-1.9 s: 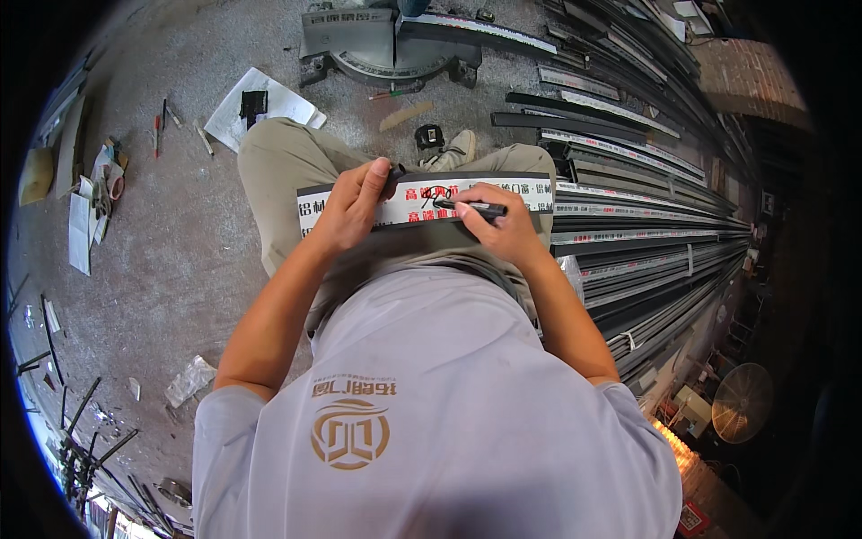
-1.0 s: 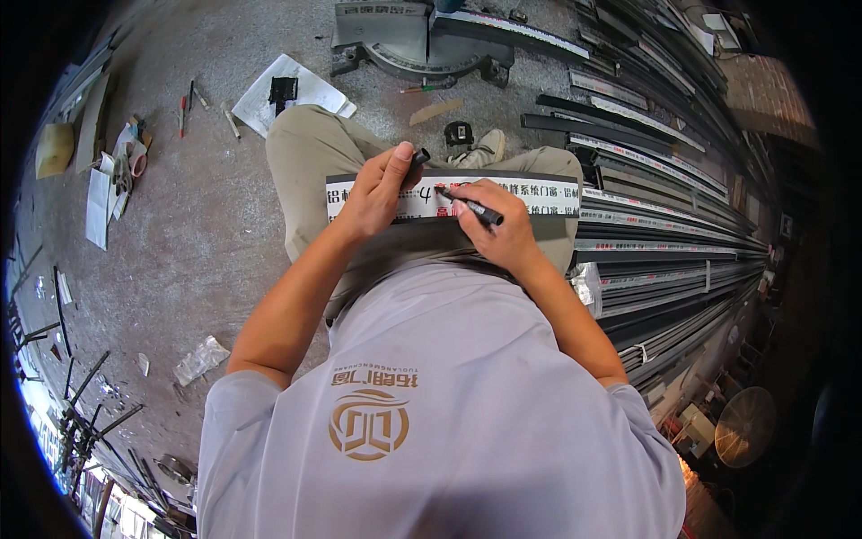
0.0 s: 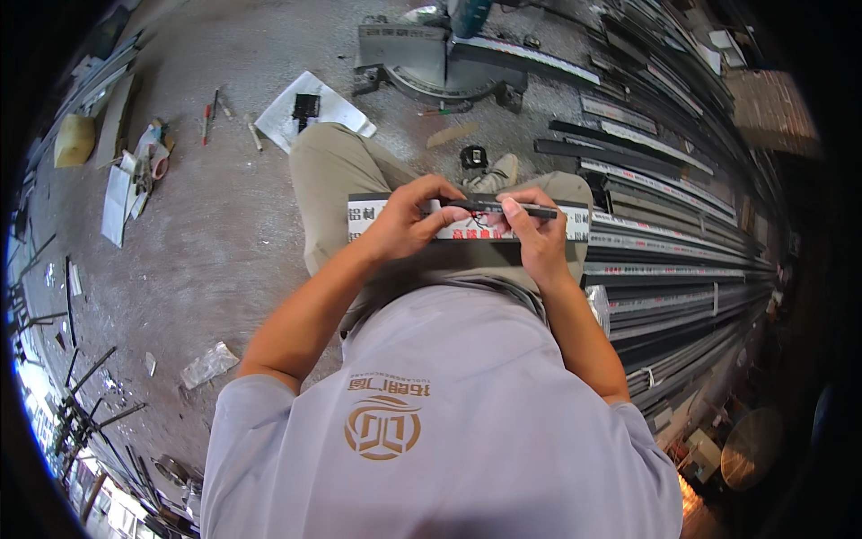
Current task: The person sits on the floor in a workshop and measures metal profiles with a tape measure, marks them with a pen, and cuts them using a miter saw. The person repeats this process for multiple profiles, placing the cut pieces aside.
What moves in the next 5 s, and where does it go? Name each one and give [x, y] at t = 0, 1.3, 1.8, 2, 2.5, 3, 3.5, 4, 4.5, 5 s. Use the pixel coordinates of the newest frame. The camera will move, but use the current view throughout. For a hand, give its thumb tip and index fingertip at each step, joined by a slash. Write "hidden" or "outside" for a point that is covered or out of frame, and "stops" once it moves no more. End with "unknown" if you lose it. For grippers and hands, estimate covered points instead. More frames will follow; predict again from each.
short metal profile with white printed film: [467, 222] [231, 300] [248, 400] [228, 382] [215, 373] stops
black marker: [509, 208] [597, 175] [594, 172] [596, 173] [544, 167] [455, 164] [449, 171] stops
longer metal profile with white printed film: [531, 58] [531, 58] [531, 58] [531, 58] [531, 58] [531, 58] [532, 62] [586, 104] [621, 82] [608, 81]
left hand: [461, 213]/[458, 201] [262, 283]/[250, 290] [264, 380]/[269, 389] [248, 359]/[252, 372] [242, 333]/[228, 354] [340, 165]/[297, 145] [344, 152]/[303, 128] [345, 145]/[306, 122] [344, 157]/[305, 132] [347, 156]/[307, 132]
right hand: [507, 201]/[501, 201] [588, 157]/[587, 152] [584, 158]/[584, 154] [587, 162]/[590, 157] [546, 173]/[545, 159] [457, 172]/[463, 159] [544, 75]/[545, 54] [600, 118]/[598, 97] [628, 86]/[623, 75] [597, 79]/[596, 76]

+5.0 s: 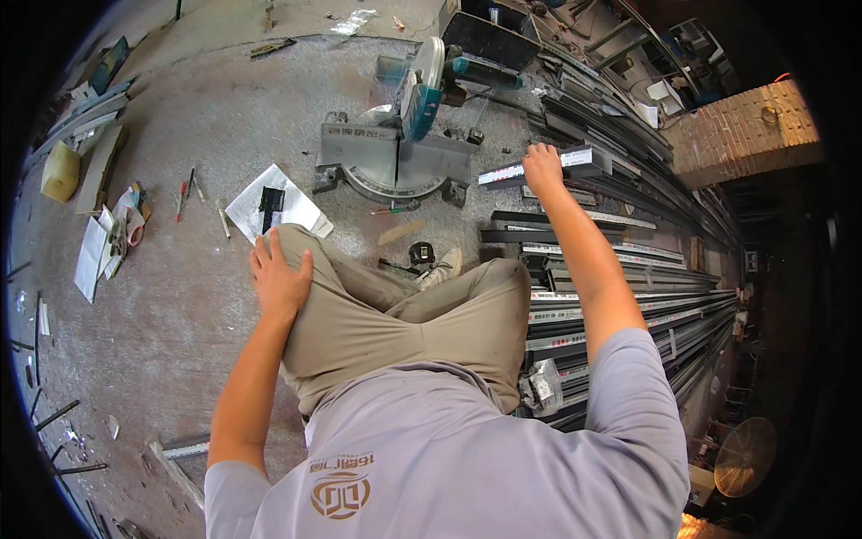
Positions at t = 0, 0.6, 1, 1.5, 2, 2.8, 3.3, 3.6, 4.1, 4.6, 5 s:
longer metal profile with white printed film: [541, 167] [458, 211] [332, 190] [307, 238] [313, 226] [311, 239] [338, 270] [343, 274] [327, 270] [317, 254] [323, 255]
black and green tape measure: [422, 253] [422, 253] [422, 253] hidden hidden [435, 251] [510, 218] [474, 222] [474, 222] [458, 211] [505, 206]
green and orange pen: [389, 210] hidden hidden hidden hidden hidden [551, 256] [534, 246] [493, 227] [477, 209] [567, 218]
left hand: [307, 254]/[273, 228] [383, 239]/[372, 182] [315, 218]/[309, 179] [301, 267]/[285, 233] [307, 254]/[292, 224] [310, 266]/[294, 236] [325, 289]/[325, 256] [325, 293]/[322, 258] [303, 296]/[294, 266] [301, 277]/[295, 248] [309, 280]/[301, 247]
right hand: [532, 166]/[530, 163] [487, 227]/[485, 199] [440, 214]/[438, 209] [412, 235]/[408, 214] [413, 228]/[415, 227] [424, 247]/[435, 232] [548, 233]/[537, 233] [535, 233]/[524, 236] [483, 227]/[497, 223] [464, 216]/[472, 206] [528, 210]/[546, 211]

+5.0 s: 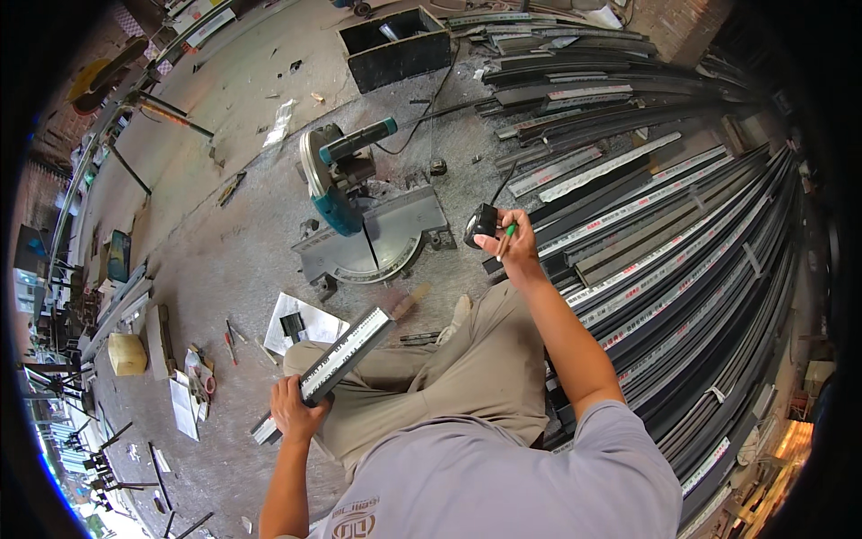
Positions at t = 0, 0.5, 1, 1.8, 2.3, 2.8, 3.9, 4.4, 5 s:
longer metal profile with white printed film: [325, 373] [359, 386] [413, 391] [387, 398] [388, 395] [386, 405] [411, 395] stops
black and green tape measure: [482, 225] [532, 287] [473, 301] [457, 337] [476, 355] [486, 354] [554, 333] stops
green and orange pen: [508, 237] [597, 349] [494, 341] [444, 389] [461, 378] [477, 379] [582, 347] [566, 343] [561, 342]
left hand: [322, 398]/[300, 379] [357, 410]/[336, 384] [419, 410]/[405, 376] [374, 373]/[375, 374] [306, 395]/[311, 407] [365, 411]/[336, 387] [438, 403]/[460, 377] [449, 395]/[482, 373] [452, 395]/[487, 371]
right hand: [479, 239]/[505, 223] [589, 338]/[558, 285] [470, 337]/[471, 313] [412, 388]/[411, 362] [442, 394]/[440, 374] [457, 396]/[456, 376] [554, 361]/[553, 335] [542, 356]/[554, 332] [540, 352]/[551, 334]

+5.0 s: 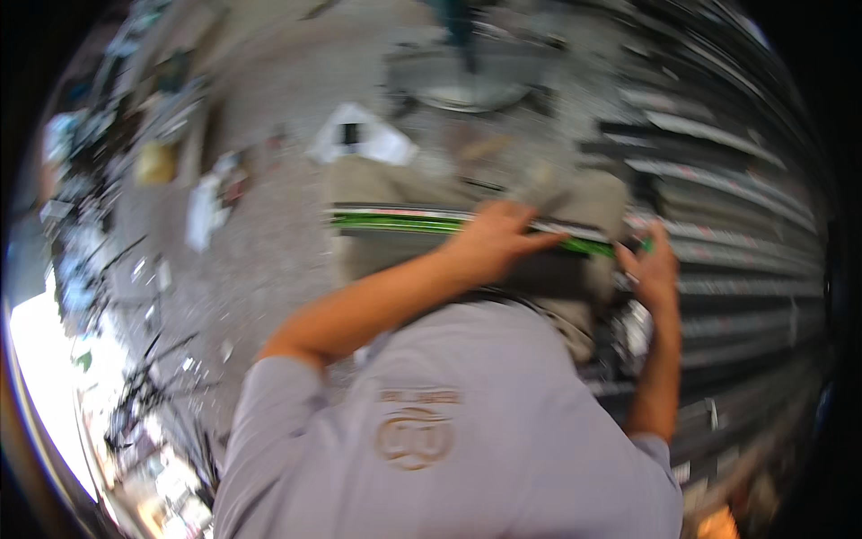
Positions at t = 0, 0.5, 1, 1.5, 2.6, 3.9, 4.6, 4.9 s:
black and green tape measure: [633, 249] [616, 243] [636, 246] [654, 249] hidden [661, 252] [633, 232] [621, 224]
green and orange pen: [644, 248] [621, 252] [606, 247] [626, 243] [628, 241] [632, 244] [594, 252] [542, 243]
right hand: [619, 248]/[637, 234] [602, 247]/[625, 232] [582, 229]/[598, 224] [604, 222]/[599, 210] [598, 241]/[596, 240] [607, 236]/[601, 227] [566, 235]/[572, 225] [515, 241]/[520, 230]

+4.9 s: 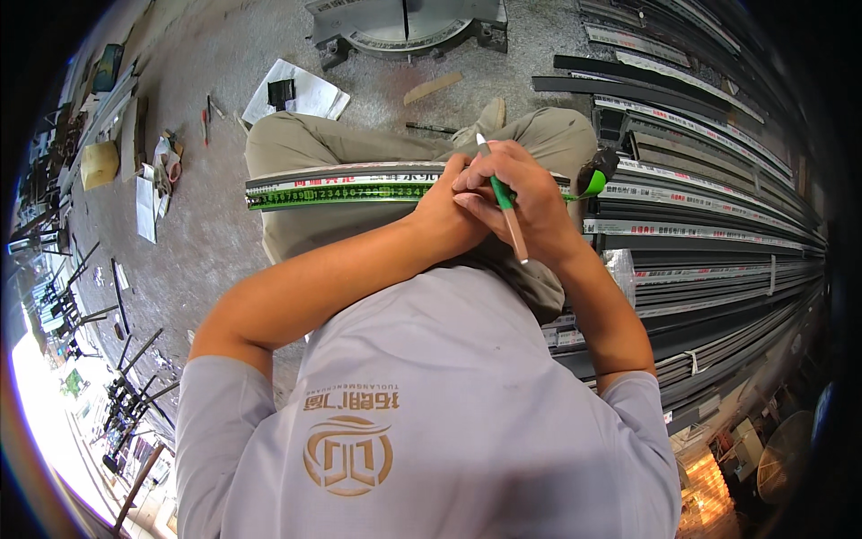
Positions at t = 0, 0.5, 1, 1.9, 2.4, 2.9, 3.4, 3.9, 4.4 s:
black and green tape measure: [597, 171] [598, 169] [594, 170] [601, 168] [594, 179] [611, 189] [651, 198] [637, 209] [638, 184]
green and orange pen: [502, 198] [534, 161] [508, 190] [534, 159] [603, 142] [613, 166] [663, 206] [646, 223] [653, 199]
left hand: [478, 214]/[488, 206] [498, 211]/[516, 202] [488, 208]/[502, 196] [490, 208]/[523, 201] [485, 204]/[544, 189] [481, 204]/[543, 193] [477, 205]/[545, 188] [520, 223]/[530, 170] [396, 200]/[418, 132]
right hand: [469, 196]/[473, 183] [483, 160]/[498, 149] [468, 195]/[482, 184] [503, 141]/[515, 134] [572, 151]/[599, 145] [592, 192]/[613, 161] [628, 200]/[673, 179] [627, 210]/[657, 200] [630, 179]/[660, 173]

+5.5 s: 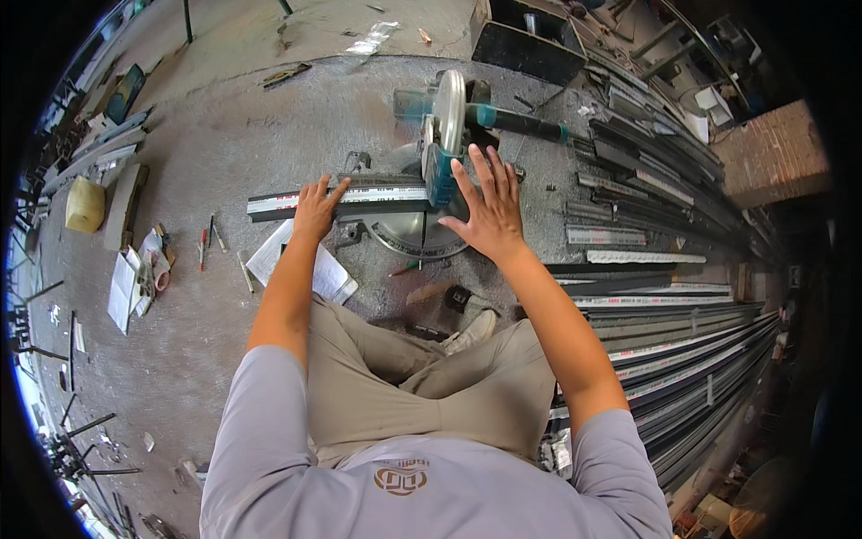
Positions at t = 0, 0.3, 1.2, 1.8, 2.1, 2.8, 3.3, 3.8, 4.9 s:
longer metal profile with white printed film: [343, 201] [346, 190] [352, 186] stops
teal and silver miter saw: [442, 162] [442, 162] [462, 159] [461, 163] [460, 164] [460, 161] [461, 161] [462, 161] [451, 177]
left hand: [326, 206]/[349, 178] [332, 191]/[359, 168] [364, 199]/[353, 173] stops
right hand: [447, 219]/[455, 163] [452, 181]/[490, 108] [476, 121]/[509, 145] [474, 135]/[513, 163] [475, 137]/[512, 164] [475, 133]/[514, 159] [476, 136]/[508, 157] [476, 140]/[506, 159] [458, 173]/[494, 192]

